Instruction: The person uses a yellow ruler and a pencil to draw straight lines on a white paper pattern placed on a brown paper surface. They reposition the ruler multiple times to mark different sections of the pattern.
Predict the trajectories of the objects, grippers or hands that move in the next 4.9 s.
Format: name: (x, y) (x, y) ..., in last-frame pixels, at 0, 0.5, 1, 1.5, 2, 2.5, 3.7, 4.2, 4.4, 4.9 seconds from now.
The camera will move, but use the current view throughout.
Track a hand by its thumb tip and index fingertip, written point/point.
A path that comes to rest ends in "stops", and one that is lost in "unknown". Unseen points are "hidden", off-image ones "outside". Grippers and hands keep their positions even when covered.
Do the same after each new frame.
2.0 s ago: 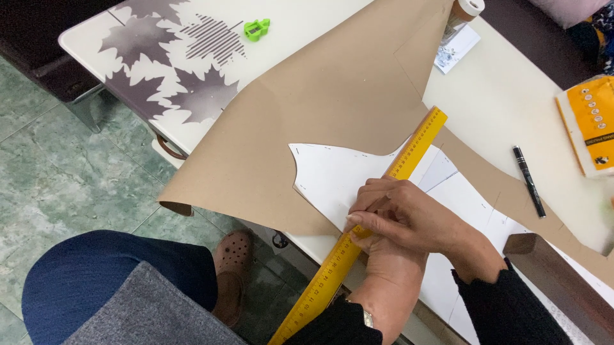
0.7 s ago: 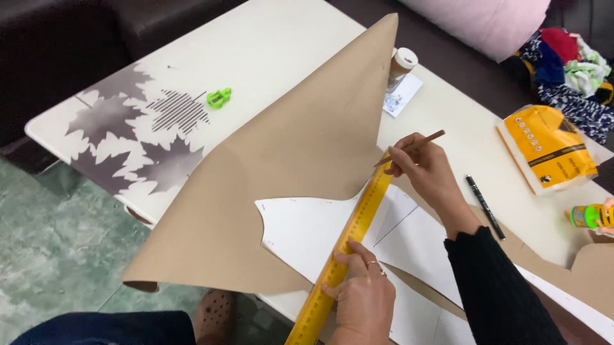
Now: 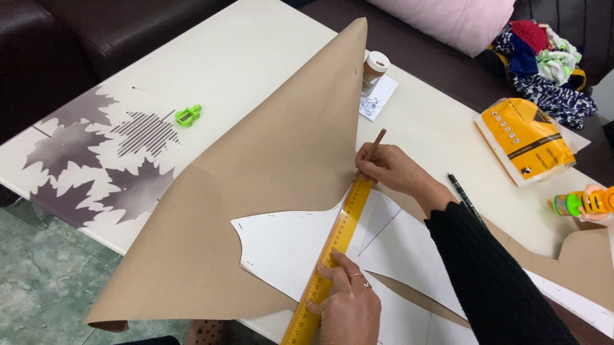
yellow ruler: (327, 261) (327, 261) (325, 259) (321, 248) (314, 241) (296, 214) (291, 246) stops
brown wooden pencil: (370, 153) (368, 154) (373, 155) (500, 272) (424, 297) (405, 297) stops
black pen: (467, 201) (467, 201) (467, 201) (467, 201) (467, 201) (468, 199) (448, 315) (404, 237) (401, 241) (404, 244)
black pen cap: (455, 183) (455, 183) (455, 183) (455, 183) (455, 183) (456, 183) (409, 338) (365, 315) (370, 315) (374, 323)
left hand: (340, 312)/(347, 272) (339, 312)/(346, 272) (336, 312)/(344, 276) (324, 293)/(336, 258) outside/(265, 311) (249, 324)/(244, 270) outside (359, 321)/(361, 300) (354, 316)/(363, 293) (363, 326)/(364, 300)
right hand: (360, 159)/(361, 175) (359, 157)/(362, 172) (367, 158)/(360, 168) (466, 256)/(449, 252) (437, 302)/(421, 272) (484, 215)/(474, 195) (450, 286)/(425, 331) (385, 243)/(379, 234) (381, 248)/(376, 244) (379, 249)/(376, 246)

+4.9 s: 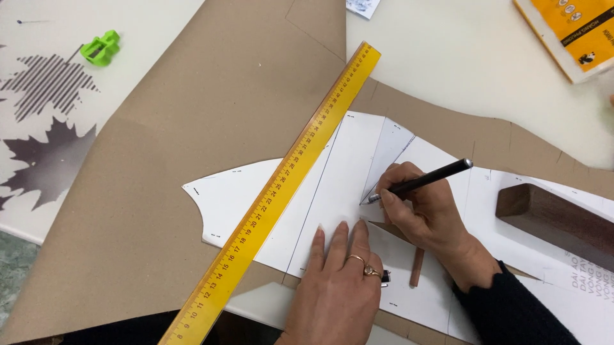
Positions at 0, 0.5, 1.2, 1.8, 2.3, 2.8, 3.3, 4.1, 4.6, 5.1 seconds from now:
black pen: (418, 182) (416, 183) (410, 183) (411, 188) (406, 182) (406, 182) (419, 179) (413, 193) (409, 198) (398, 202)
left hand: (371, 284)/(371, 253) (370, 282)/(370, 255) (371, 284)/(371, 252) (370, 285)/(372, 251) (368, 282)/(370, 251) (365, 276)/(368, 247) (360, 281)/(369, 252) (358, 276)/(369, 250) stops
right hand: (384, 193)/(379, 190) (382, 195)/(378, 191) (371, 198)/(370, 199) (369, 200)/(364, 203) (365, 202)/(361, 204) (363, 201)/(358, 201) (400, 178)/(371, 190) (383, 205)/(378, 205) (378, 213)/(374, 210) (372, 217)/(364, 223)

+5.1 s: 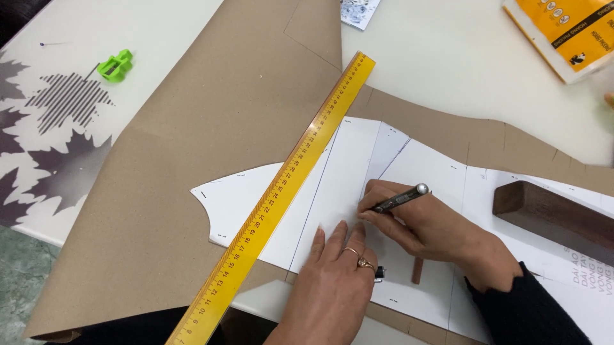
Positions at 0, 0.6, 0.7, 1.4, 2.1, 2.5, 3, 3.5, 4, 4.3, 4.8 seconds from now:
black pen: (394, 201) (390, 201) (386, 200) (410, 201) (404, 199) (403, 200) (410, 198) (418, 196) outside outside outside
black pen cap: (379, 274) (380, 274) (379, 274) (393, 272) (391, 271) (388, 271) (388, 268) (390, 264) (359, 253) (344, 252) (376, 229)
left hand: (358, 277)/(368, 250) (358, 276)/(366, 250) (359, 276)/(366, 251) (370, 273)/(376, 250) (369, 273)/(374, 249) (367, 271)/(370, 248) (364, 269)/(372, 245) (364, 267)/(372, 246) (351, 260)/(358, 243) (359, 265)/(351, 246) (415, 251)/(382, 239)
right hand: (369, 215)/(362, 222) (363, 219)/(355, 213) (360, 221)/(358, 215) (372, 221)/(360, 218) (367, 223)/(358, 217) (365, 220)/(355, 215) (366, 216)/(356, 218) (363, 215)/(352, 221) (554, 210)/(561, 208) outside/(611, 288) outside/(602, 305)

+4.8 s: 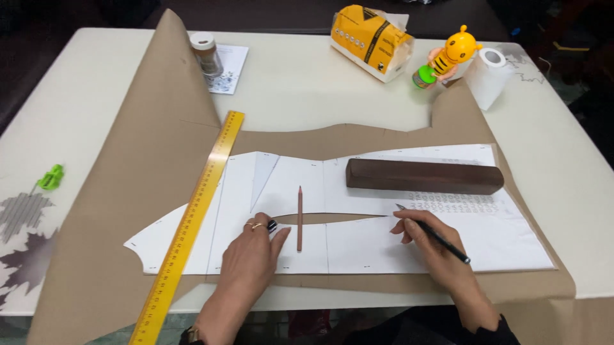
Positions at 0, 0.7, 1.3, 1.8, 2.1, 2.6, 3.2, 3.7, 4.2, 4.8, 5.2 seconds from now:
yellow ruler: (188, 225) (188, 225) (188, 225) (188, 225) (188, 225) (188, 225) (188, 225) (198, 213) (200, 192) (328, 262) (377, 229)
brown wooden pencil: (299, 219) (299, 219) (299, 219) (299, 219) (299, 219) (300, 206) (177, 164) (184, 172) (198, 172) stops
black pen: (434, 234) (288, 152) (270, 146) (270, 146) (270, 147) (298, 133) (383, 204) (408, 224) (429, 229) (437, 225) (430, 200)
black pen cap: (272, 226) (243, 209) (241, 204) (264, 143) (253, 138) stops
left hand: (286, 229)/(269, 230) (234, 214)/(235, 195) (231, 213)/(226, 196) (260, 149)/(258, 139) (230, 178)/(222, 170) (300, 233)/(300, 203) (205, 184)/(172, 159) (212, 212)/(191, 190) (193, 195)/(191, 201) (379, 255)/(365, 251) (302, 237)/(302, 220)
right hand: (408, 223)/(394, 218) (304, 148)/(296, 148) (294, 198)/(288, 190) (306, 205)/(304, 196) (292, 162)/(281, 156) (290, 138)/(290, 135) (388, 205)/(377, 199) (411, 224)/(400, 218) (425, 230)/(412, 223) (406, 275)/(412, 240) (426, 243)/(422, 225)

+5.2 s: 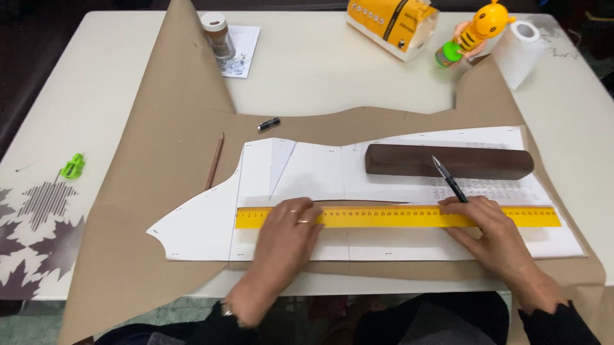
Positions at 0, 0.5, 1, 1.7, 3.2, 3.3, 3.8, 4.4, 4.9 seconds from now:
yellow ruler: (398, 217) (377, 217) (370, 216) (375, 213) (361, 222) (360, 221) (359, 219) (362, 219) (368, 214)
black pen: (455, 188) (436, 189) (439, 185) (436, 185) (437, 176) (436, 175) (435, 174) (438, 177) (376, 182)
left hand: (322, 225)/(322, 208) (271, 234)/(275, 221) (265, 232)/(270, 214) (266, 232)/(272, 212) (270, 276)/(272, 221) (271, 272)/(272, 221) (259, 244)/(269, 222) (330, 271)/(323, 217) (337, 266)/(330, 214)
right hand: (447, 230)/(443, 212) (429, 231)/(429, 213) (434, 229)/(435, 210) (433, 227)/(434, 209) (427, 221)/(431, 207) (427, 221)/(430, 206) (426, 220)/(431, 208) (426, 219)/(431, 209) (381, 190)/(370, 175)

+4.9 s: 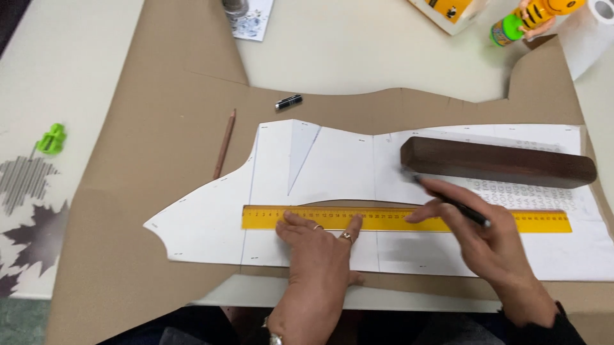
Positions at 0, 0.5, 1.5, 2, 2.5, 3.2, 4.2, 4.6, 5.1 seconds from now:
yellow ruler: (403, 219) (400, 219) (398, 214) (405, 215) (402, 213) (410, 221) (408, 218) (387, 215) (441, 214)
black pen: (449, 201) (321, 195) (455, 190) (486, 191) (610, 186) (496, 256) (576, 209) (439, 77) (426, 90)
left hand: (366, 277)/(358, 215) (354, 280)/(346, 216) (368, 278)/(359, 208) (366, 276)/(356, 208) (366, 271)/(356, 205) (359, 261)/(356, 207) (319, 239)/(357, 205) (349, 240)/(355, 214) (396, 183)/(390, 152)
right hand: (438, 203)/(422, 181) (314, 200)/(303, 193) (446, 190)/(437, 191) (480, 187)/(467, 188) (604, 171)/(579, 181) (475, 277)/(470, 253) (563, 216)/(550, 185) (424, 85)/(422, 81) (408, 95)/(403, 94)

